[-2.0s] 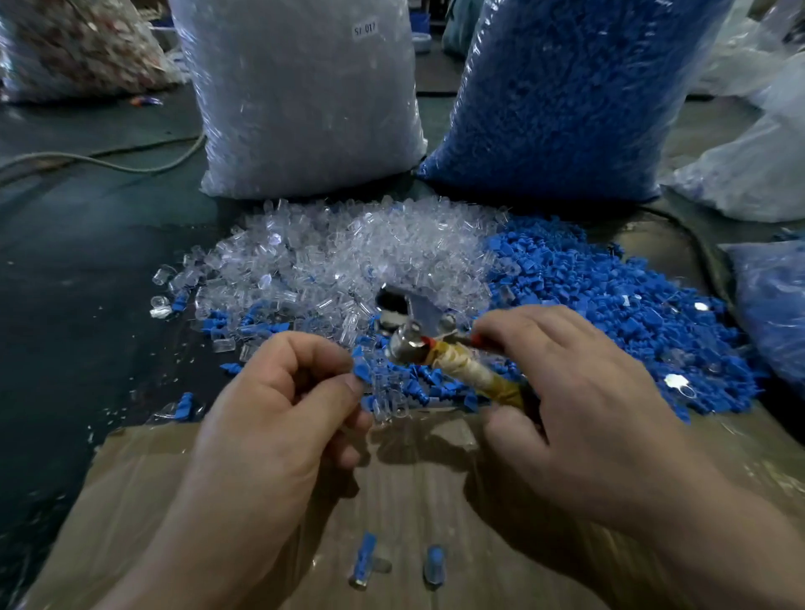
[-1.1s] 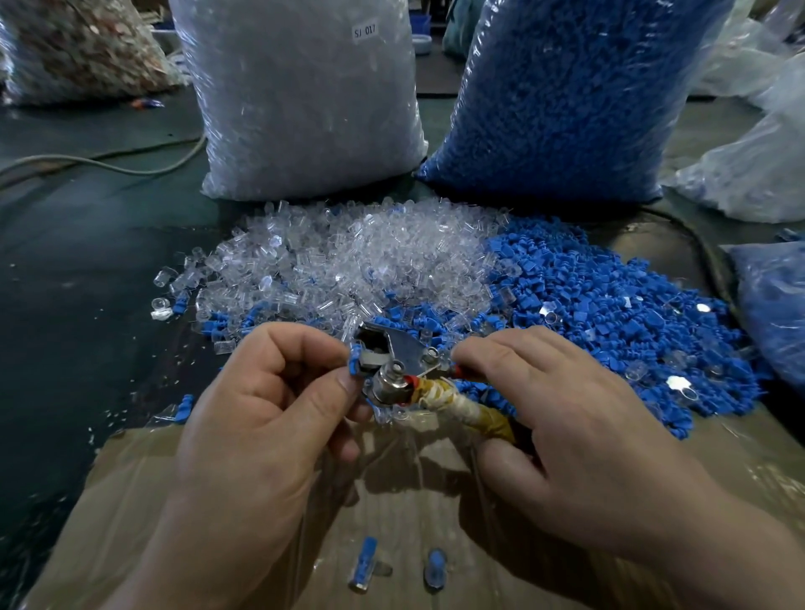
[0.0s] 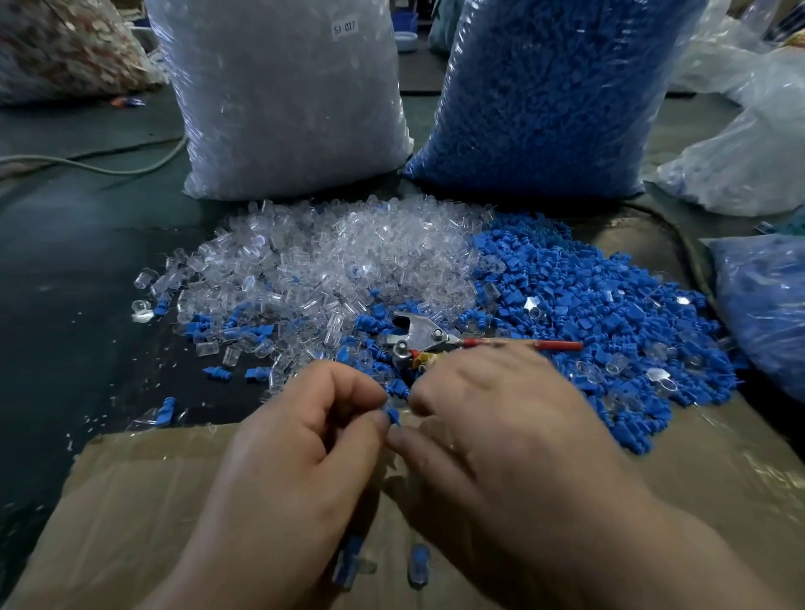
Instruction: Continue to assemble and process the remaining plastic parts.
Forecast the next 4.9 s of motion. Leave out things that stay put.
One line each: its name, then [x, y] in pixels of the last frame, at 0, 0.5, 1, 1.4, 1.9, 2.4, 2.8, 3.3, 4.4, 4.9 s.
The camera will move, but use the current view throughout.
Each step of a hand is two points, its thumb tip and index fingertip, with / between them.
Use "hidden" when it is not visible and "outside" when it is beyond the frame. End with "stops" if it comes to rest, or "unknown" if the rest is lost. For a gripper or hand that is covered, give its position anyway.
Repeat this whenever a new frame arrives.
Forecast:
blue and clear plastic connector: [391, 414] [386, 411] [366, 474] [359, 521] stops
left hand: [387, 414]/[385, 390] [373, 396]/[360, 433] [362, 459]/[346, 457] [378, 431]/[352, 407] [382, 412]/[382, 374] [365, 409]/[358, 397] [365, 402]/[358, 395] [372, 417]/[368, 406] [383, 426]/[387, 390] [382, 419]/[387, 390]
right hand: [393, 411]/[423, 411] [395, 412]/[411, 425] [401, 435]/[443, 461] [353, 423]/[370, 379] [374, 401]/[397, 399] [410, 402]/[408, 393] [406, 408]/[383, 391] [438, 426]/[412, 423] [398, 414]/[390, 406] [405, 393]/[399, 385]

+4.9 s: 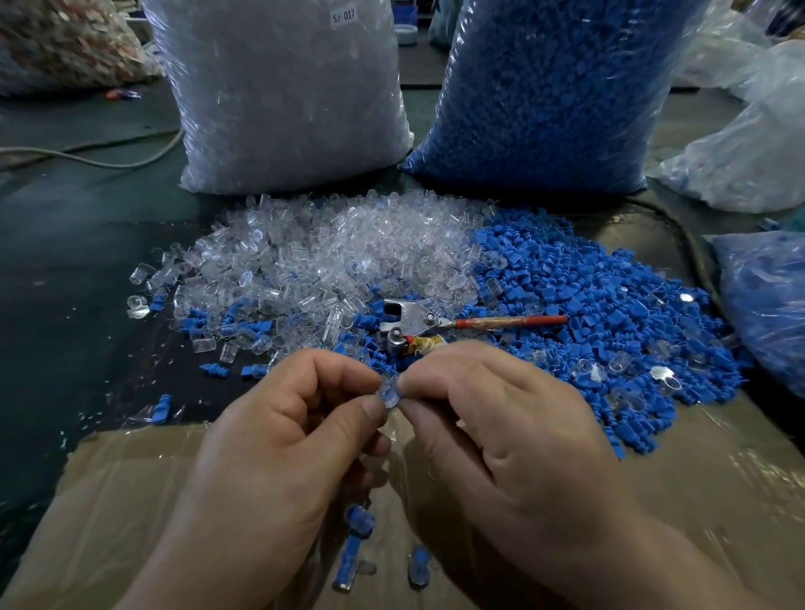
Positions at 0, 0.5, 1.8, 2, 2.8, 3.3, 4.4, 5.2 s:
pliers with red and yellow taped handles: [440, 333] [440, 333] [427, 373] [421, 384] [432, 382] [439, 353] stops
blue and clear plastic connector: [389, 395] [376, 404] [339, 359] [337, 363] [331, 356] [368, 392] [395, 429] hidden
left hand: [383, 415]/[388, 386] [422, 444]/[387, 403] [347, 384]/[331, 362] [331, 385]/[331, 362] [333, 371]/[321, 358] [358, 394]/[365, 380] [388, 438]/[386, 414] unknown
right hand: [406, 389]/[399, 380] [389, 416]/[377, 393] [464, 420]/[449, 350] [458, 429]/[436, 352] [452, 426]/[443, 352] [431, 380]/[449, 324] [419, 367]/[443, 424] unknown

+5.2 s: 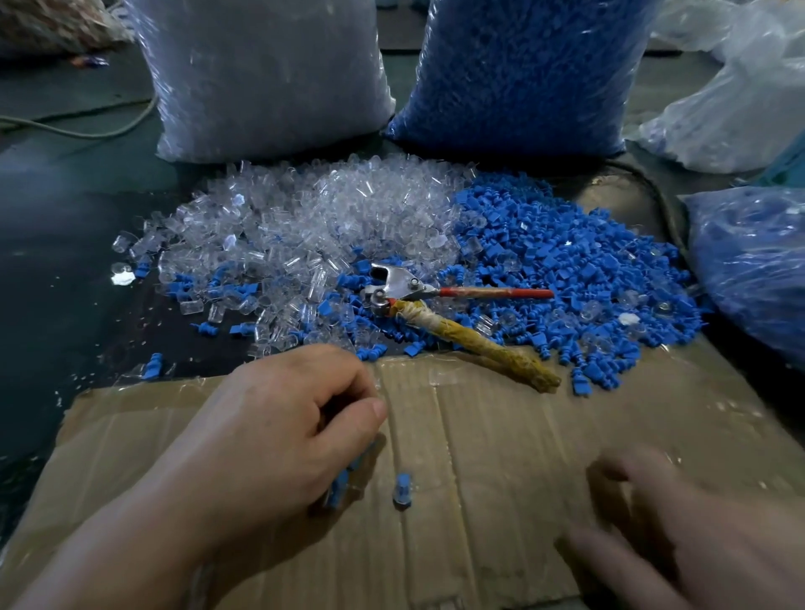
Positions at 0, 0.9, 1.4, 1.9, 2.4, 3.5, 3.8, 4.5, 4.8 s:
pliers with red and yellow taped handles: [433, 309] [433, 309] [433, 309] [433, 309] [433, 309] [433, 309] [417, 301] [403, 321] [398, 323]
blue and clear plastic connector: [152, 367] hidden hidden [356, 330] [358, 329] [353, 337] [344, 329] [320, 305] [320, 306]

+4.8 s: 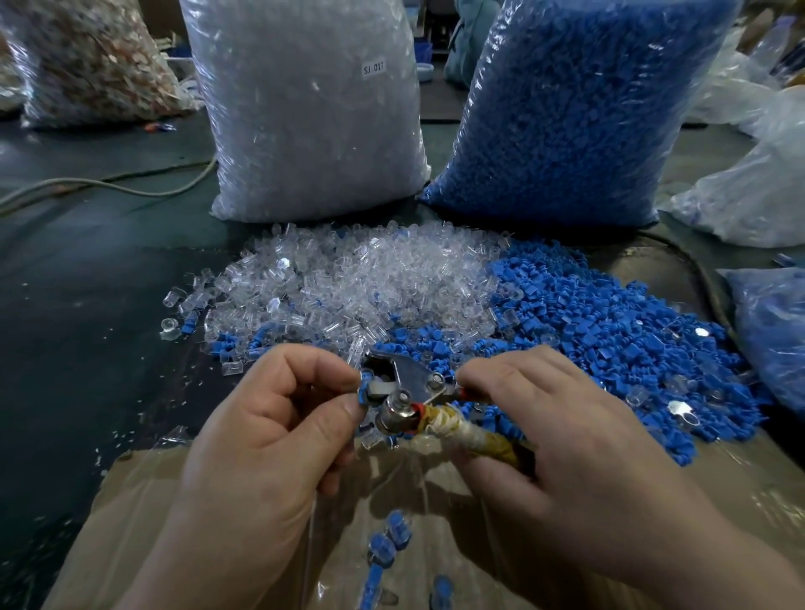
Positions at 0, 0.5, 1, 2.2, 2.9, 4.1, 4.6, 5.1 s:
pliers with red and yellow taped handles: [445, 414] [457, 419] [456, 383] [468, 372] stops
blue and clear plastic connector: [365, 387] [357, 387] [397, 429] hidden [377, 542] stops
left hand: [353, 420]/[358, 385] [345, 403]/[342, 382] [388, 429]/[394, 407] [391, 528]/[389, 494] [397, 465]/[395, 443] [367, 449]/[379, 411] [353, 427]/[370, 417] [376, 430]/[376, 421]
right hand: [456, 460]/[448, 379] [453, 459]/[450, 396] [432, 420]/[451, 369] [432, 457]/[460, 444] [396, 434]/[427, 431] [392, 447]/[399, 433] [416, 419]/[433, 426] [382, 450]/[397, 424]

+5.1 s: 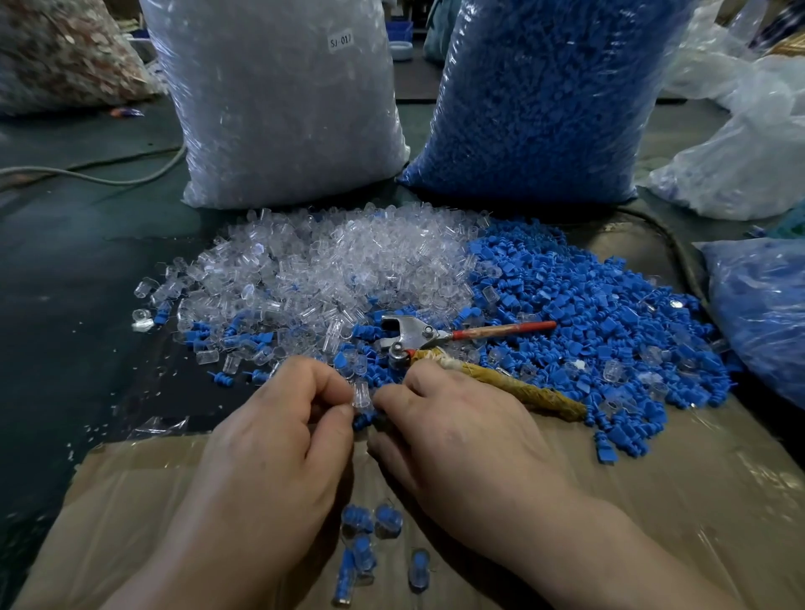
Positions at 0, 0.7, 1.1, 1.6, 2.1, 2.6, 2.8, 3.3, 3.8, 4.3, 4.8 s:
pliers with red and yellow taped handles: [447, 350] [447, 350] [447, 350] [447, 350] [447, 350] [447, 350] [440, 349] [428, 349] [417, 393] [426, 396] [406, 361]
blue and clear plastic connector: [361, 396] [368, 402] [390, 411] [394, 398] [376, 405] [364, 397] [365, 397] [339, 371] [336, 374] [340, 367] [375, 414]
left hand: [353, 408]/[352, 400] [351, 402]/[357, 393] [377, 427]/[385, 404] [391, 416]/[387, 402] [376, 411]/[379, 400] [367, 416]/[360, 386] [365, 416]/[359, 388] [335, 393]/[336, 377] [362, 393]/[337, 374] [333, 390]/[328, 363] [366, 418]/[371, 394]
right hand: [360, 428]/[376, 403] [394, 414]/[379, 385] [399, 400]/[367, 391] [394, 385]/[380, 368] [385, 410]/[363, 389] [429, 389]/[441, 291] [439, 383]/[454, 300] [437, 387]/[445, 331] [420, 442]/[408, 364] [416, 433]/[424, 379] [385, 417]/[404, 396]

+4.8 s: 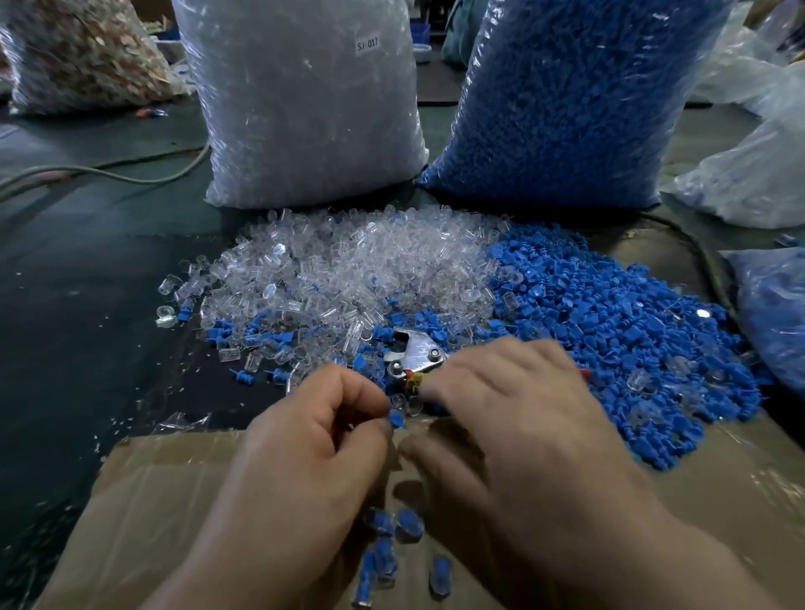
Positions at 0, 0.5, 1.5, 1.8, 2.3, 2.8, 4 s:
pliers with red and yellow taped handles: [430, 367] [454, 364] stops
blue and clear plastic connector: [395, 419] [395, 417] [349, 543] stops
small clear plastic cap: hidden hidden hidden hidden [378, 421] [380, 416] [395, 395]
left hand: [387, 423]/[392, 399] [393, 385]/[397, 411] [378, 419]/[358, 349] [387, 434]/[386, 401] [376, 446]/[385, 424] [370, 427]/[375, 400] [388, 413]/[384, 392]
right hand: [408, 423]/[425, 402] [405, 413]/[414, 427] [374, 435]/[387, 389] [379, 421]/[413, 416] [382, 417]/[384, 393] [512, 352]/[551, 308] [569, 302]/[556, 288]

